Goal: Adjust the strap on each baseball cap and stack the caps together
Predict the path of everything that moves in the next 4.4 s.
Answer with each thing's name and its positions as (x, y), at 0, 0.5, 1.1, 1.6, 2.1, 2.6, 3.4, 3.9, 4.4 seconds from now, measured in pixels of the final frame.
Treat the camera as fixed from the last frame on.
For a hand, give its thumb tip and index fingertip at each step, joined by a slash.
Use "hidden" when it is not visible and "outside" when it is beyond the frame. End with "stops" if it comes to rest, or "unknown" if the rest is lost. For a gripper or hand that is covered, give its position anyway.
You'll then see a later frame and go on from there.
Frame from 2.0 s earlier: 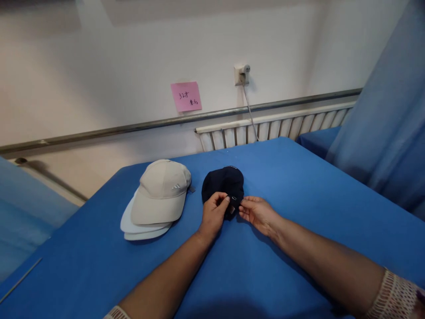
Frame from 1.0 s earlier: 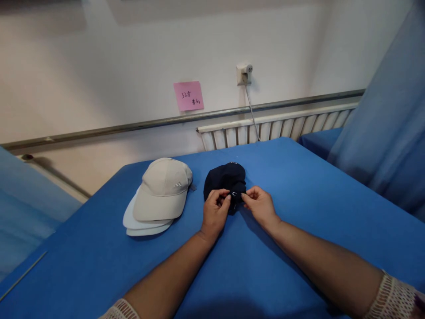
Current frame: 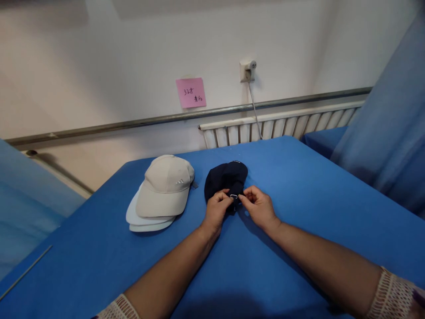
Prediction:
left hand: (232, 199)/(230, 206) (235, 198)/(234, 200) (233, 196)/(232, 198) (236, 197)/(234, 199) (236, 204)/(236, 197) (237, 205)/(241, 203) (239, 208)/(241, 210) (238, 205)/(242, 194) (228, 197)/(228, 186)
right hand: (240, 196)/(243, 199) (241, 193)/(246, 195) (240, 192)/(245, 195) (241, 192)/(245, 195) (243, 191)/(246, 194) (240, 193)/(242, 200) (244, 190)/(246, 195) (246, 186)/(243, 195) (243, 192)/(244, 194)

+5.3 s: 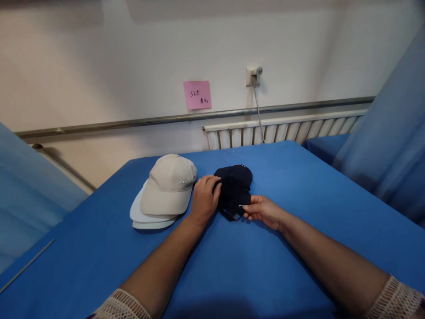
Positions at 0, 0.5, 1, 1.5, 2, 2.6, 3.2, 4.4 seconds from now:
navy baseball cap: (234, 189) (232, 198) (235, 205) (237, 210) (244, 205) (239, 207) (241, 208) (238, 212)
left hand: (220, 185)/(222, 180) (221, 182)/(225, 178) (227, 189)/(233, 187) (234, 194)/(241, 190) (232, 213)/(229, 211) (216, 205)/(219, 196) (217, 209)/(222, 207) (234, 203)/(236, 198)
right hand: (242, 209)/(242, 207) (242, 200)/(246, 194) (248, 199)/(255, 204) (248, 200)/(247, 200) (257, 190)/(257, 195) (257, 192)/(256, 195) (256, 194)/(255, 197) (249, 205)/(245, 205)

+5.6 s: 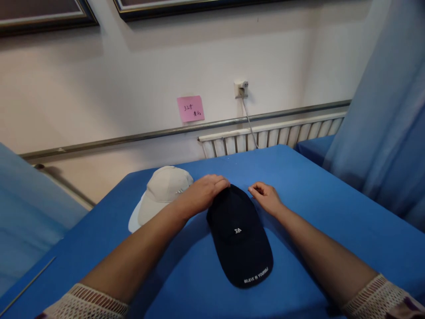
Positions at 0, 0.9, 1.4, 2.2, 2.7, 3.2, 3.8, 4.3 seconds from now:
navy baseball cap: (238, 230) (226, 203) (237, 194) (273, 146) (279, 150) (283, 154) stops
beige baseball cap: (166, 187) (166, 187) (166, 187) (166, 187) (166, 187) (166, 187) (166, 187) (154, 197)
left hand: (219, 188)/(230, 190) (213, 175)/(222, 173) (217, 165)/(224, 164) (232, 205)/(235, 206) (231, 204)/(235, 205) (231, 206)/(235, 206) (180, 205)/(181, 197) (168, 216)/(154, 203)
right hand: (248, 189)/(250, 194) (254, 223)/(257, 220) (260, 212)/(266, 214) (289, 162)/(290, 163) (298, 155)/(296, 157) (297, 168)/(298, 167) (228, 212)/(229, 208) (228, 216)/(228, 214)

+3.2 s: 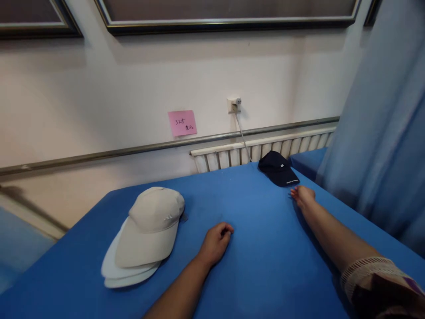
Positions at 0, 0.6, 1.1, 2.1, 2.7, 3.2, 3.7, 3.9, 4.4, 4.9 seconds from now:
beige baseball cap: (152, 224) (152, 224) (152, 229) (206, 222) (227, 216) (235, 219) (228, 217) (229, 221) (228, 220) (217, 222)
left hand: (229, 233)/(234, 233) (171, 239)/(173, 227) (156, 251)/(140, 236) (183, 242)/(182, 242) (212, 183)/(210, 175) (217, 234)/(215, 229) (206, 224)/(201, 217) (207, 235)/(212, 229) (240, 272)/(243, 265) (225, 244)/(226, 240)
right hand: (296, 186)/(296, 184) (226, 241)/(227, 236) (226, 247)/(226, 243) (245, 218)/(246, 208) (244, 213)/(247, 212) (254, 203)/(248, 205) (249, 217)/(251, 215) (254, 217)/(254, 218) (255, 239)/(254, 237) (242, 230)/(246, 230)

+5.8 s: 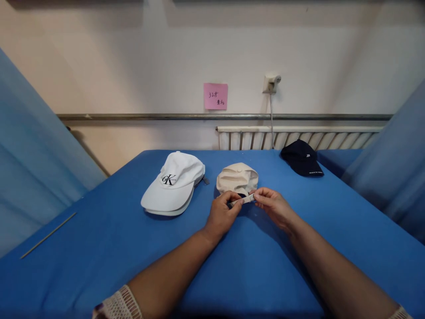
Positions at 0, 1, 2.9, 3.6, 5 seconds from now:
left hand: (242, 201)/(241, 201) (247, 208)/(246, 204) (244, 205)/(244, 202) (248, 203)/(247, 196) (243, 198)/(243, 198)

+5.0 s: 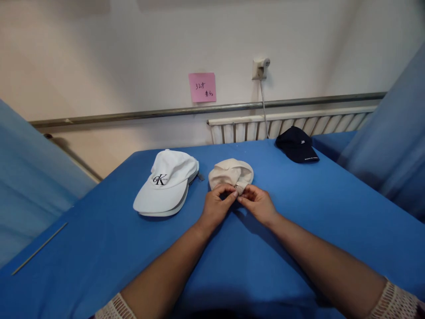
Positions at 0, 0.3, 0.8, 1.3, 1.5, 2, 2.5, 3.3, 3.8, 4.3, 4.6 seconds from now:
right hand: (236, 199)/(238, 194) (237, 200)/(237, 196) (238, 197)/(237, 194) (238, 197)/(239, 195) (238, 197)/(241, 197) (237, 196)/(240, 198) (245, 189)/(246, 189) (245, 191)/(247, 191) (243, 193)/(243, 186) (244, 192)/(245, 191) (242, 193)/(245, 192)

